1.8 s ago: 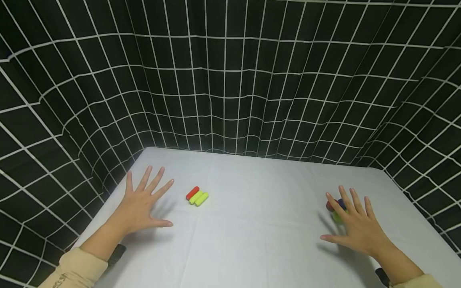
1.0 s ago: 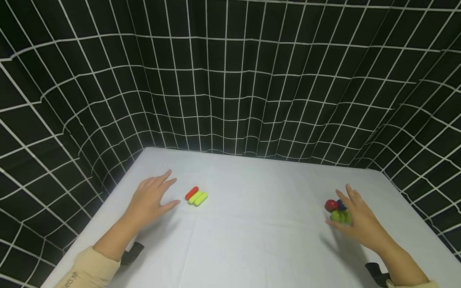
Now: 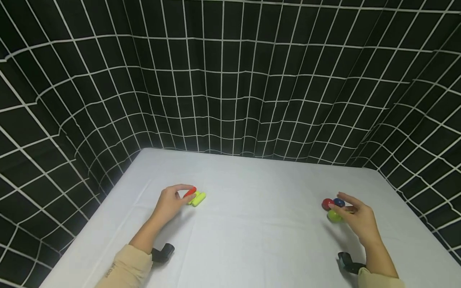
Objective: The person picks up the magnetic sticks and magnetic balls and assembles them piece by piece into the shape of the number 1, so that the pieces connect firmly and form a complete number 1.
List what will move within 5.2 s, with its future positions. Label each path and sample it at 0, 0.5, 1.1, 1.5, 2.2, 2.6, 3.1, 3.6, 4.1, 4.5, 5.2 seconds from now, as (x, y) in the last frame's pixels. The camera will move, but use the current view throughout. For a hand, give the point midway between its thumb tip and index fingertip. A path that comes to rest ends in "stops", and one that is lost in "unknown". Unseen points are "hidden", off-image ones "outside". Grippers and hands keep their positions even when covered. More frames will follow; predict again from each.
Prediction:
neon yellow magnetic stick: (199, 198) (199, 198) (199, 198) (199, 198) (200, 202) (201, 203) (202, 203) (202, 203) (208, 203) (217, 206) (230, 213)
left hand: (199, 192) (201, 200) (202, 203) (202, 203) (203, 204) (203, 205) (204, 206) (205, 207) (211, 207) (220, 210) (234, 217)
right hand: (340, 199) (342, 207) (340, 212) (341, 213) (342, 216) (341, 217) stops

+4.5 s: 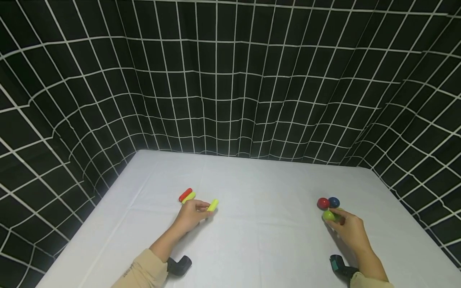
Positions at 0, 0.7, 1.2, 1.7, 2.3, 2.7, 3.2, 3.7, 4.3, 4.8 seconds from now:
neon yellow magnetic stick: (212, 206) (225, 213) (236, 216) (244, 219) stops
lime green magnetic ball: (328, 216) (328, 216) (328, 215) (329, 215) (328, 215) (327, 214) (315, 206) (295, 198) (279, 194) (267, 193)
left hand: (216, 211) (230, 218) (242, 221) (250, 225) stops
right hand: (335, 217) (333, 216) (333, 216) (334, 216) (333, 216) (331, 214) (320, 205) (301, 197) (285, 194) (273, 193)

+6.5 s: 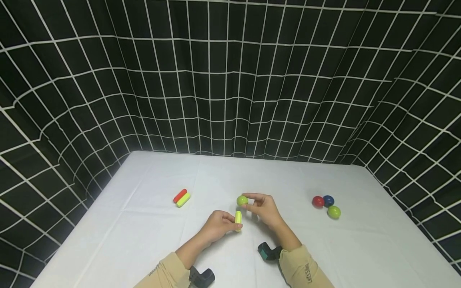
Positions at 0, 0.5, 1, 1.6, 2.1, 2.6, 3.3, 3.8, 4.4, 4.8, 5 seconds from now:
right hand: (247, 201) (246, 204) (245, 206) (244, 207) (245, 206) (253, 204) (275, 203) (289, 205) (301, 205) (311, 205) (318, 205)

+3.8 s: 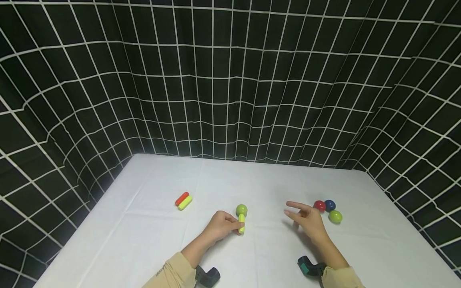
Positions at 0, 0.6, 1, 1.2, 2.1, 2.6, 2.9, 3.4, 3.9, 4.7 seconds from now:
right hand: (291, 208) (302, 209) (313, 209) (320, 209) (336, 207) (344, 210) (345, 213) (345, 215) stops

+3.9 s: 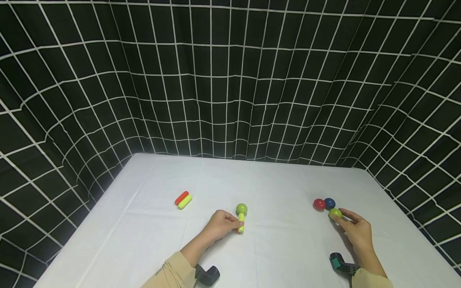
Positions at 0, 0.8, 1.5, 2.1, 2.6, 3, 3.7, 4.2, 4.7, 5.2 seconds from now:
lime green magnetic ball: (335, 214) (336, 214) (336, 212) (334, 211) (330, 208) (321, 206) (305, 206) (291, 206) (275, 211) (262, 217)
right hand: (343, 214) (343, 215) (343, 213) (341, 211) (336, 207) (328, 205) (310, 205) (296, 207) (280, 211) (267, 217)

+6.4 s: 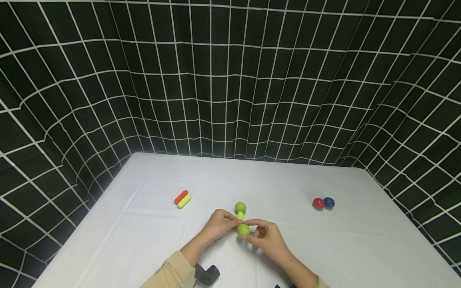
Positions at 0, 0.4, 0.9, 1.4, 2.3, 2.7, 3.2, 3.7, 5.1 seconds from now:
left hand: (245, 224) (245, 225) (245, 224) (245, 224) (245, 224) (245, 224) (244, 224) (231, 213) (191, 199)

